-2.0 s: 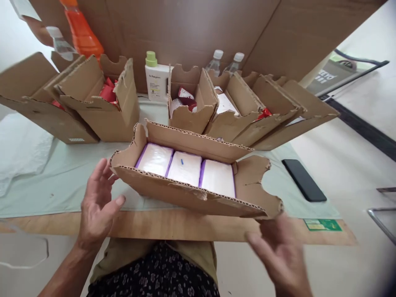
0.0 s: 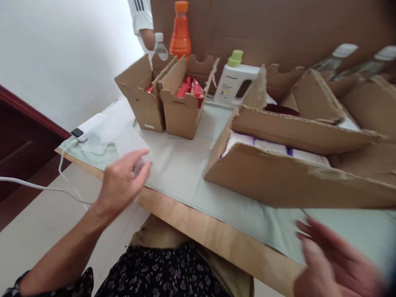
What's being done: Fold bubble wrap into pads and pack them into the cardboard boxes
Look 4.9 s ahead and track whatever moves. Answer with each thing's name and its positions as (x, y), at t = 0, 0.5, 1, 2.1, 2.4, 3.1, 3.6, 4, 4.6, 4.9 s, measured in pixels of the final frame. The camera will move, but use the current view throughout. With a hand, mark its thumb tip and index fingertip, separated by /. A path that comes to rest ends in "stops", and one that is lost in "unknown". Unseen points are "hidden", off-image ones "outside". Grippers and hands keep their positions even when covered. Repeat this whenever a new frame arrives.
clear bubble wrap sheet: (132, 148) (243, 228) (252, 227) (251, 230) (260, 236) (252, 233) (262, 253) (266, 259) (285, 291) (251, 264)
left hand: (147, 161)/(148, 152) (226, 226)/(236, 216) (226, 230)/(240, 224) (221, 232)/(232, 233) (221, 221)/(233, 215) (223, 225)/(231, 219) (216, 224)/(223, 213) (210, 242)/(221, 217) (215, 258)/(224, 261) (201, 247)/(219, 246)

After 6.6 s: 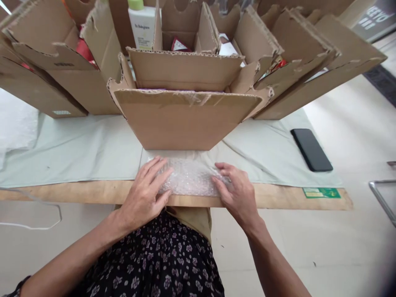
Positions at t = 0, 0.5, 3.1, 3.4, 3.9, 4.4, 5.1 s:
cardboard box with purple-and-white tissue packs: (186, 105) (186, 105) (186, 105) (187, 103) (155, 143) (95, 115) (107, 95)
clear bubble wrap sheet: (187, 177) (193, 181) (188, 88) (188, 88) (155, 143) (90, 107) (111, 91)
left hand: (166, 185)/(174, 168) (159, 179)/(158, 177) (127, 110)/(99, 71) (153, 118)/(138, 94) (116, 177)/(86, 142) (119, 175)/(52, 151) (145, 179)/(103, 149)
right hand: (214, 176)/(216, 178) (231, 177)/(236, 169) (269, 107)/(272, 90) (227, 107)/(230, 91) (212, 167)/(231, 123) (149, 89)/(150, 56) (151, 108)/(147, 94)

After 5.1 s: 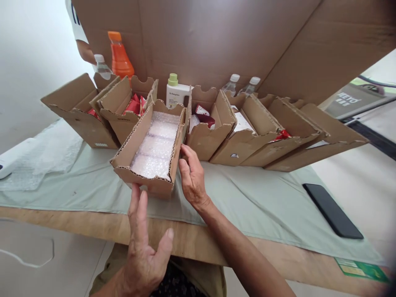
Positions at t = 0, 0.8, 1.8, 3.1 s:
cardboard box with purple-and-white tissue packs: (155, 148) (169, 118) (171, 118) (171, 113)
clear bubble wrap sheet: (158, 146) (173, 106) (174, 105) (170, 102)
left hand: (167, 224)/(144, 193) (179, 163)/(170, 134) (178, 165)/(173, 139) (115, 194)/(118, 182)
right hand: (182, 158)/(178, 145) (182, 164)/(179, 158) (214, 156)/(210, 156) (131, 118)/(125, 119)

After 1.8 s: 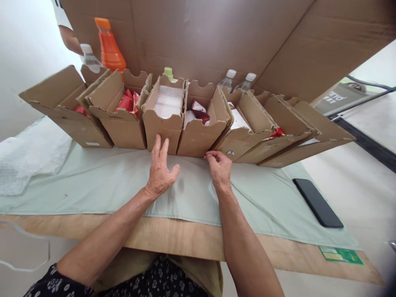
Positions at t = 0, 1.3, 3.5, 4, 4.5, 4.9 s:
cardboard box with red snack bags: (121, 111) (120, 108) (209, 165) stops
clear bubble wrap sheet: hidden (8, 149) (8, 149) (8, 149) (8, 149) (20, 161)
left hand: (174, 165)/(169, 138) (109, 197)/(111, 184) (60, 164)/(55, 151) (27, 159)/(32, 158) (40, 170)/(28, 171) (35, 172)/(30, 175)
right hand: (210, 154)/(206, 154) (123, 116)/(117, 117) unknown

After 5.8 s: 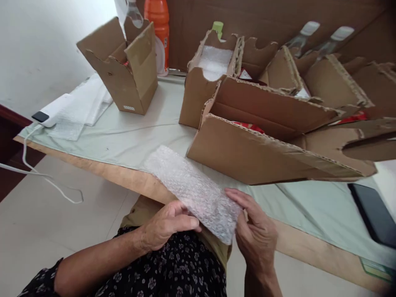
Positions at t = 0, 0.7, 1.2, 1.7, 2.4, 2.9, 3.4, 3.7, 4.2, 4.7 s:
cardboard box with red snack bags: (272, 138) (272, 138) (272, 138) (264, 137) (252, 132) (251, 127) stops
clear bubble wrap sheet: (193, 192) (221, 193) (230, 199) (230, 200) (230, 200) (226, 199) (231, 201) (228, 202) (283, 259) (277, 228)
left hand: (200, 220)/(207, 216) (186, 165)/(180, 159) (190, 175)/(185, 172) (205, 155)/(200, 148) (204, 151)/(198, 142) (211, 201)/(221, 192) (197, 176)/(203, 170) (192, 176)/(191, 177) (340, 219)/(332, 221) (245, 280)/(275, 271)
right hand: (238, 206)/(225, 195) (260, 199)/(258, 195) (270, 200)/(270, 196) (263, 175)/(264, 180) (265, 162)/(264, 165) (236, 209)/(229, 195) (273, 211)/(272, 200) (272, 213)/(272, 215) (296, 282)/(290, 267) (274, 295)/(271, 270)

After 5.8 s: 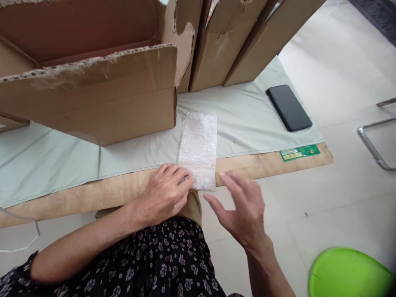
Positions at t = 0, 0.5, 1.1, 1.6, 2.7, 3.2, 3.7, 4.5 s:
cardboard box with red snack bags: (96, 74) (96, 74) (96, 74) (96, 74) (96, 74) (96, 74) (96, 74) (109, 136)
clear bubble wrap sheet: (198, 153) (195, 156) (197, 165) (197, 160) hidden hidden (147, 65) (158, 119)
left hand: (184, 187)/(193, 183) (184, 175)/(193, 169) (184, 177)/(192, 170) (178, 176)/(176, 168) (140, 182)/(149, 166) (143, 170)/(163, 174) (108, 178)/(104, 166) (85, 186)/(78, 165)
right hand: (206, 185)/(210, 170) (213, 182)/(213, 169) (215, 179)/(211, 170) (210, 172)/(205, 164) unknown

